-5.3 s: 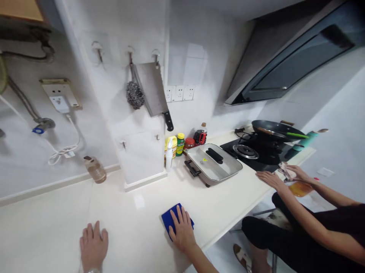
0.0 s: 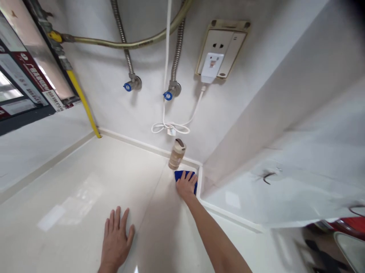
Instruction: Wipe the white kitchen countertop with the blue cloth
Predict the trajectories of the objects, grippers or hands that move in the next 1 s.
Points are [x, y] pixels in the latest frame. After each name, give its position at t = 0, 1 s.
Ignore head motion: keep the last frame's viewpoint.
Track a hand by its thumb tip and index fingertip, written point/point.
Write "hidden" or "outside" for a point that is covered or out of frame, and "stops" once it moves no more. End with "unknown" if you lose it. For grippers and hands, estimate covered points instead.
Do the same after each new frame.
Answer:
blue cloth: [186, 181] [178, 206]
right hand: [180, 181]/[185, 172] [167, 210]/[174, 196]

